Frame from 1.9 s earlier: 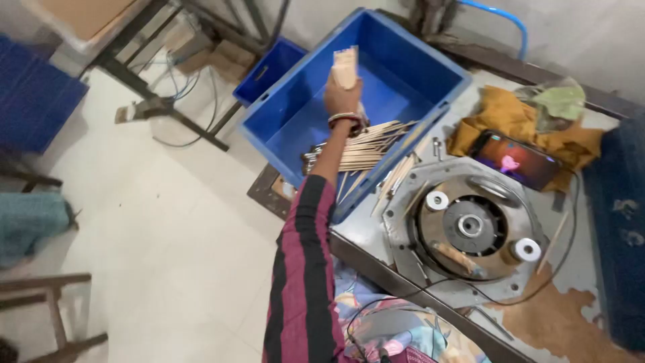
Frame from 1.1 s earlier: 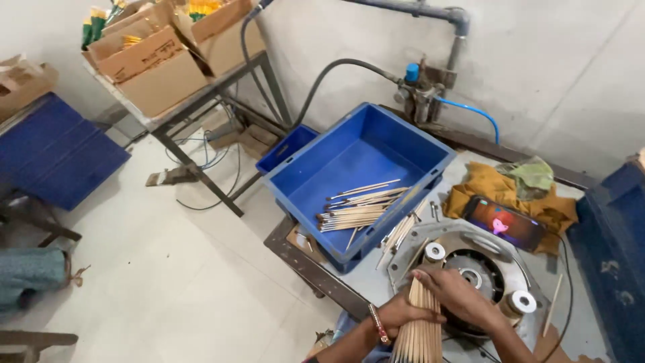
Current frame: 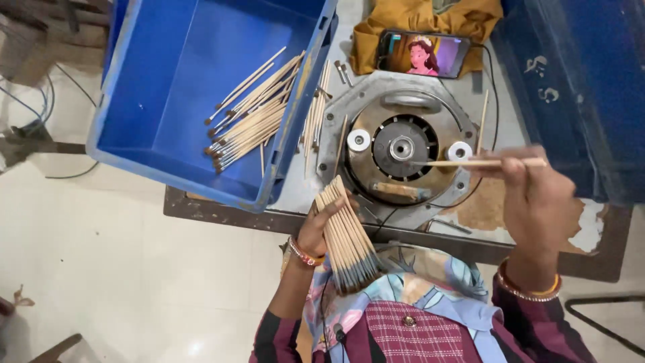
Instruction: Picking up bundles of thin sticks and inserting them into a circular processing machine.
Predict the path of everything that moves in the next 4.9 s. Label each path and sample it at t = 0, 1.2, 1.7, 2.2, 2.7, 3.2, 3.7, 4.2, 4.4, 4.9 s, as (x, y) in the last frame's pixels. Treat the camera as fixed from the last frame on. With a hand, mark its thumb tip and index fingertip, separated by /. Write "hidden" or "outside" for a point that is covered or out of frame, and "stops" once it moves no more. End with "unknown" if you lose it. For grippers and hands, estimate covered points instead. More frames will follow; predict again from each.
large bundle of wooden paintbrushes: (348, 237) (345, 225) (348, 217) (341, 217) (345, 225) (357, 205) (340, 227) (349, 217) stops
small bunch of wooden paintbrushes: (484, 162) (422, 141) (429, 178) (419, 138) (410, 145) (386, 194) (408, 147) (423, 142) (409, 141) (444, 163)
left hand: (343, 201)/(347, 192) (350, 208)/(348, 196) (368, 207)/(363, 185) (352, 205)/(346, 188) (348, 193)/(347, 184) (375, 205)/(373, 175) (347, 202)/(344, 193) (360, 202)/(355, 185) (349, 203)/(346, 192) (364, 209)/(363, 193)
right hand: (509, 148)/(496, 153) (424, 154)/(424, 144) (419, 185)/(415, 169) (414, 152)/(411, 146) (427, 151)/(421, 134) (401, 189)/(395, 176) (418, 150)/(413, 138) (429, 161)/(428, 144) (418, 151)/(417, 139) (421, 178)/(420, 158)

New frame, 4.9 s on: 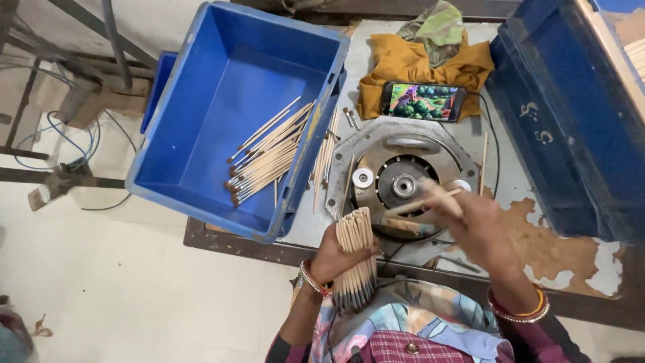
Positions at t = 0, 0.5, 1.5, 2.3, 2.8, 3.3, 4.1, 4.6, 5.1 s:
large bundle of wooden paintbrushes: (356, 258) (348, 263) (360, 252) (364, 246) (354, 265) (354, 254) (359, 257) (351, 265) (349, 267)
small bunch of wooden paintbrushes: (445, 201) (421, 193) (392, 238) (392, 235) (412, 190) (421, 184) (427, 182) (419, 192) (427, 192)
left hand: (374, 249)/(372, 233) (361, 247)/(355, 235) (379, 253)/(373, 220) (379, 251)/(376, 221) (361, 247)/(359, 235) (364, 240)/(362, 226) (370, 232)/(368, 223) (360, 247)/(356, 234) (361, 257)/(356, 239)
right hand: (426, 216)/(421, 197) (417, 204)/(411, 188) (405, 238)/(404, 224) (405, 236)/(403, 220) (421, 192)/(419, 184) (432, 198)/(427, 184) (433, 196)/(431, 172) (426, 194)/(428, 184) (414, 202)/(416, 190)

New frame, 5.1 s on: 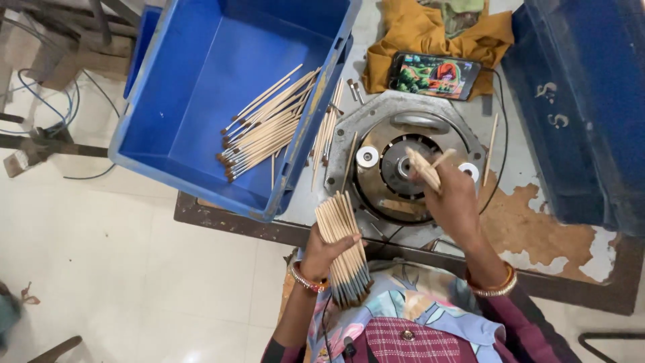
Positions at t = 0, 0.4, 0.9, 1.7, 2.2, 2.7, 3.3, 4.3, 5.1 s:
large bundle of wooden paintbrushes: (344, 249) (353, 244) (349, 244) (350, 245) (347, 250) (352, 238) (354, 243) (357, 229) (355, 232)
small bunch of wooden paintbrushes: (428, 173) (432, 174) (402, 195) (399, 196) (416, 171) (433, 194) (396, 200) (436, 182) (391, 209)
left hand: (357, 239)/(351, 221) (365, 229)/(358, 213) (367, 237)/(361, 217) (366, 238)/(362, 219) (351, 226)/(351, 218) (371, 228)/(367, 212) (371, 232)/(366, 211) (376, 223)/(373, 192) (372, 234)/(371, 205)
right hand: (415, 184)/(418, 171) (432, 186)/(428, 172) (407, 208)/(403, 190) (405, 208)/(399, 188) (420, 177)/(420, 160) (422, 207)/(419, 186) (402, 209)/(402, 190) (419, 196)/(422, 175) (393, 213)/(393, 196)

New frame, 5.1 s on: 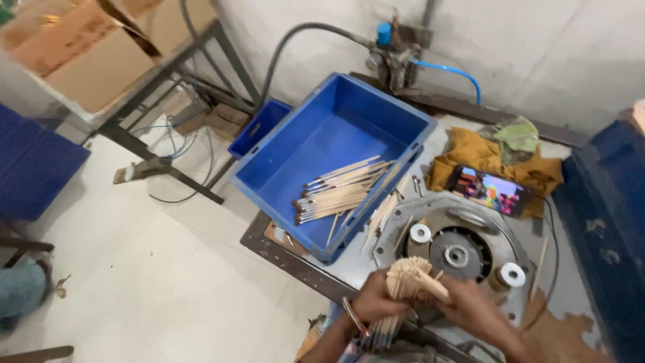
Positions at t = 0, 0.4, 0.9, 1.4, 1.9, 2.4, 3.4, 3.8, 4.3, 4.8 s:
large bundle of wooden paintbrushes: (396, 297) (383, 315) (392, 301) (383, 313) (389, 308) (395, 301) (387, 302) (375, 313) (387, 300) (381, 308)
small bunch of wooden paintbrushes: (433, 287) (464, 265) (457, 287) (463, 258) (468, 264) (431, 286) (481, 282) (460, 260) (425, 293) (463, 258)
left hand: (412, 303)/(416, 278) (394, 293)/(395, 288) (411, 299)/(412, 285) (395, 301)/(396, 295) (402, 292)/(400, 283) (414, 305)/(414, 285) (407, 298)/(407, 282) (391, 299)/(387, 293) (408, 309)/(407, 288) (388, 294)/(389, 291)
right hand: (434, 291)/(437, 277) (473, 272)/(472, 251) (456, 295)/(454, 276) (467, 268)/(465, 250) (480, 271)/(479, 256) (435, 297)/(438, 282) (466, 283)/(476, 273) (463, 267)/(467, 251) (436, 305)/(440, 290) (466, 269)/(469, 250)

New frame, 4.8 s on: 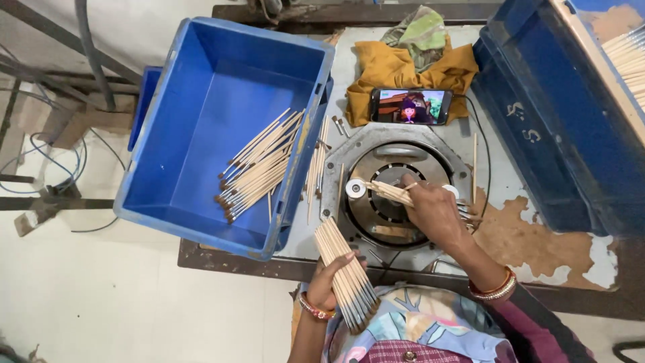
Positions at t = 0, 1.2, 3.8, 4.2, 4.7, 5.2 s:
large bundle of wooden paintbrushes: (346, 273) (356, 265) (352, 274) (352, 280) (344, 278) (348, 282)
small bunch of wooden paintbrushes: (404, 197) (384, 255) hidden hidden hidden hidden
small bunch of wooden paintbrushes: hidden hidden hidden (410, 246) (407, 209) (411, 200)
left hand: (347, 258)/(348, 252) (376, 268)/(370, 245) (364, 262)/(361, 248) (371, 278)/(366, 258) (351, 264)/(350, 256) (355, 267)/(353, 258)
right hand: (410, 206)/(407, 187) (390, 261)/(384, 237) (615, 246)/(601, 216) (424, 232)/(420, 231) (407, 215)/(409, 207) (413, 209)/(410, 200)

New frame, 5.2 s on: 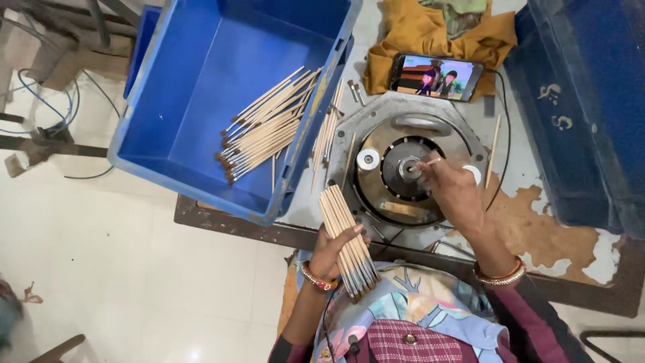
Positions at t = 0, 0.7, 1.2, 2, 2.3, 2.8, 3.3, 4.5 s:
small bunch of wooden paintbrushes: (426, 164) (432, 198) (423, 159) (421, 164) (423, 201) (420, 165) (420, 165) (423, 175)
left hand: (357, 228)/(354, 219) (370, 233)/(367, 220) (354, 234)/(351, 225) (360, 236)/(357, 222) (372, 232)/(369, 214) (360, 233)/(358, 223) (358, 223)/(359, 219) (371, 237)/(368, 222)
right hand: (428, 174)/(425, 164) (429, 208)/(423, 200) (415, 166)/(418, 167) (420, 173)/(418, 164) (426, 213)/(419, 202) (426, 175)/(421, 167) (443, 169)/(438, 155) (414, 193)/(408, 171)

